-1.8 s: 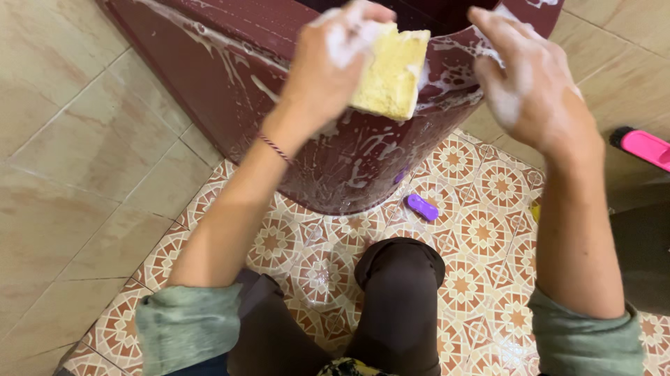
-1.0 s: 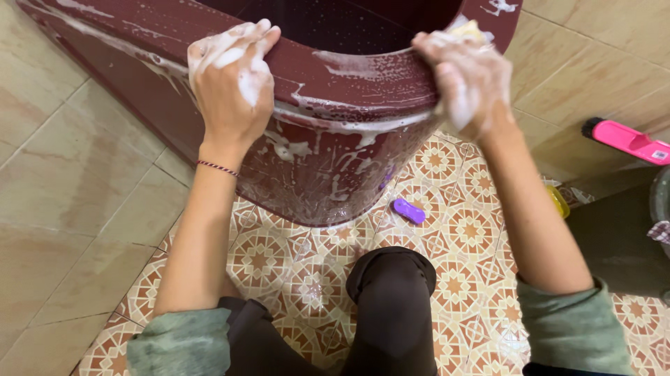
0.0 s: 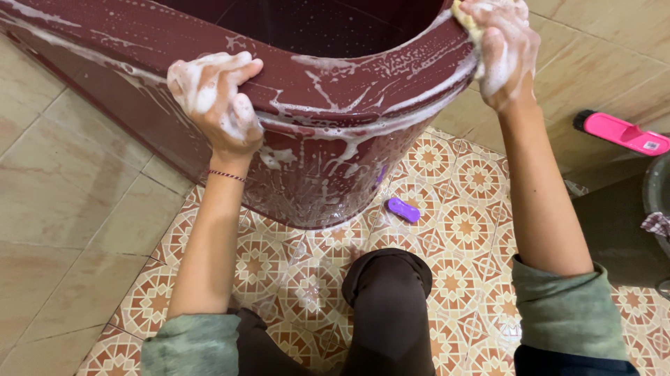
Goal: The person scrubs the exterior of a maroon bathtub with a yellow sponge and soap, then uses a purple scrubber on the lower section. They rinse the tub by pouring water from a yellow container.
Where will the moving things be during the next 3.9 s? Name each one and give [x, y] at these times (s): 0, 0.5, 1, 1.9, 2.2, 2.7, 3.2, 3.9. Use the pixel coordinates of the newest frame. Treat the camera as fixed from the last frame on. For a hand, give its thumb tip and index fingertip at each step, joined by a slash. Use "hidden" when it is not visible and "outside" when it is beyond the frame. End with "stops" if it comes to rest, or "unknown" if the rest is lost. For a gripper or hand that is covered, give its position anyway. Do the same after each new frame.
yellow sponge: [476, 26] [412, 83] [476, 64] [383, 155] [433, 124] [410, 132] [414, 104] [481, 104]
left hand: [247, 89]/[258, 65] [249, 88]/[259, 68] [251, 96]/[259, 74] [248, 99]/[254, 73] [247, 99]/[254, 73] [244, 89]/[251, 64] [282, 81]/[282, 58] [319, 87]/[316, 69]
right hand: [495, 33]/[465, 18] [409, 108]/[396, 89] [444, 94]/[463, 56] [356, 161]/[369, 148] [420, 144]/[449, 102] [379, 144]/[404, 113] [397, 124]/[389, 99] [483, 108]/[480, 86]

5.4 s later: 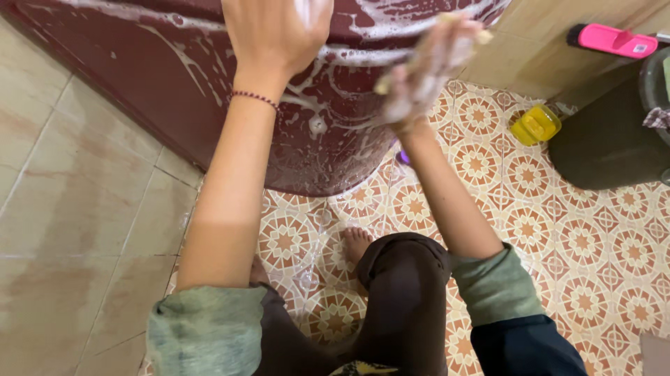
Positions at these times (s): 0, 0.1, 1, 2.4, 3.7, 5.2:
yellow sponge: [433, 56] [389, 60] [383, 96] [322, 61] [274, 62] [134, 97]
right hand: [394, 65]/[426, 27] [359, 62]/[369, 33] [363, 97]/[358, 92] [422, 92]/[463, 56] [386, 102]/[416, 67] [377, 98]/[404, 68]

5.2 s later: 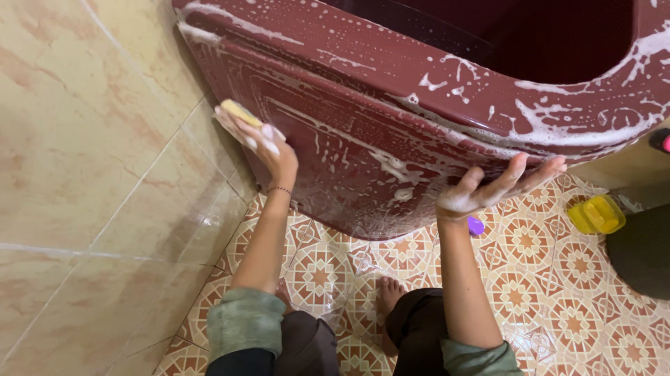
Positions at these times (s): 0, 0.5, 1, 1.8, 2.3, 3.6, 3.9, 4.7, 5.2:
yellow sponge: [244, 116] [249, 107] [264, 87] [350, 135] [321, 121] [294, 112] [373, 125] [302, 100] [243, 85]
left hand: [263, 121]/[222, 105] [273, 115]/[231, 93] [305, 109]/[268, 84] [371, 139]/[359, 128] [352, 138]/[319, 119] [326, 123]/[309, 107] [390, 135]/[394, 123] [340, 138]/[310, 99] [291, 133]/[245, 87]
right hand: [481, 175]/[524, 159] [484, 175]/[526, 162] [483, 176]/[526, 162] [514, 183]/[564, 164] [509, 186]/[563, 171] [502, 183]/[551, 169] [483, 183]/[515, 168] [457, 177]/[492, 163] [452, 172]/[484, 158]

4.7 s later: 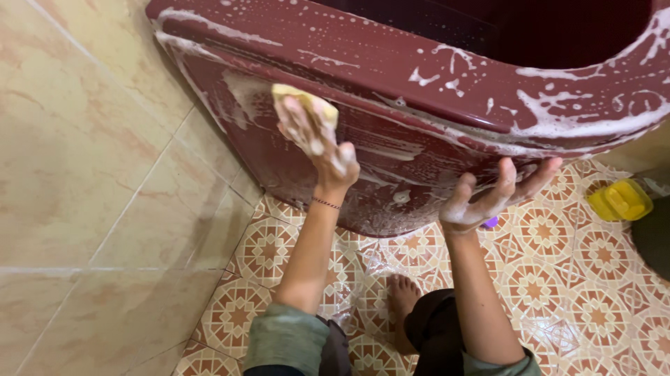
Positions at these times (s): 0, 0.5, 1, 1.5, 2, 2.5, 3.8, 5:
yellow sponge: [305, 108] [243, 96] [229, 115] [219, 114] [256, 131] [259, 165] [279, 124] [279, 185]
left hand: [346, 144]/[313, 106] [296, 142]/[245, 98] [275, 137]/[227, 107] [256, 127]/[211, 104] [258, 135]/[232, 117] [270, 171]/[237, 160] [286, 129]/[245, 111] [276, 180]/[269, 184]
right hand: [470, 177]/[507, 162] [465, 172]/[499, 156] [470, 170]/[506, 152] [471, 170]/[503, 152] [466, 171]/[497, 154] [472, 168]/[501, 150] stops

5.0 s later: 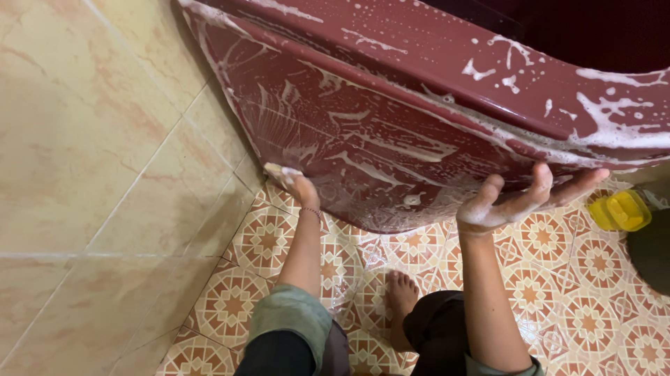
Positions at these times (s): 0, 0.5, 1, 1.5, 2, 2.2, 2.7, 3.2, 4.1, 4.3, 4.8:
yellow sponge: [282, 171] [271, 105] [275, 162] [279, 184] [255, 121] [276, 93] [279, 154] [296, 186] [301, 94] [332, 132] [324, 182]
left hand: [280, 166]/[271, 168] [285, 113]/[241, 97] [278, 160]/[261, 160] [280, 178]/[277, 181] [273, 125]/[255, 124] [306, 106]/[260, 85] [289, 153]/[266, 151] [305, 180]/[293, 184] [344, 103]/[283, 88] [361, 131]/[314, 118] [338, 185]/[317, 181]
right hand: [501, 182]/[542, 166] [500, 184]/[542, 168] [500, 182]/[542, 166] [498, 186]/[544, 166] [507, 184]/[559, 169] [510, 183]/[565, 165] [512, 182]/[558, 162] [502, 180]/[550, 161] [496, 186]/[541, 171] [500, 187]/[547, 170] [493, 185]/[537, 168]

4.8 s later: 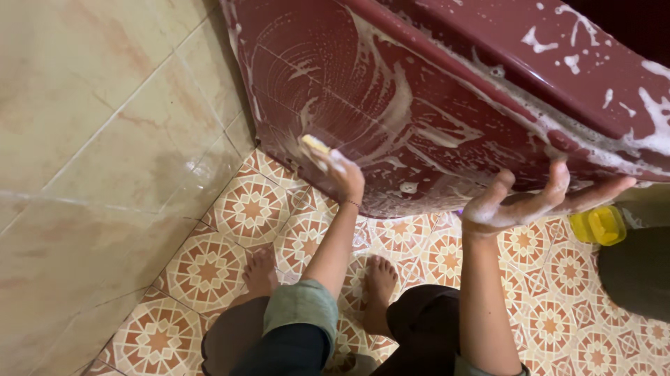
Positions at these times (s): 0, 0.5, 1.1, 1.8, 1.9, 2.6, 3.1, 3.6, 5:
yellow sponge: [318, 149] [299, 130] [301, 26] [280, 138] [275, 115] outside [272, 120] [277, 132] [316, 178]
left hand: [333, 155]/[310, 147] [315, 135]/[303, 137] [330, 48]/[283, 9] [289, 133]/[272, 134] [288, 113]/[269, 113] [299, 12]/outside [285, 127]/[265, 125] [294, 135]/[275, 135] [313, 176]/[302, 173]
right hand: [509, 176]/[563, 164] [517, 180]/[569, 169] [518, 183]/[574, 172] [514, 183]/[572, 171] [516, 185]/[578, 177] [527, 188]/[593, 180] [519, 186]/[586, 194] [514, 190]/[570, 201] [527, 205]/[588, 203]

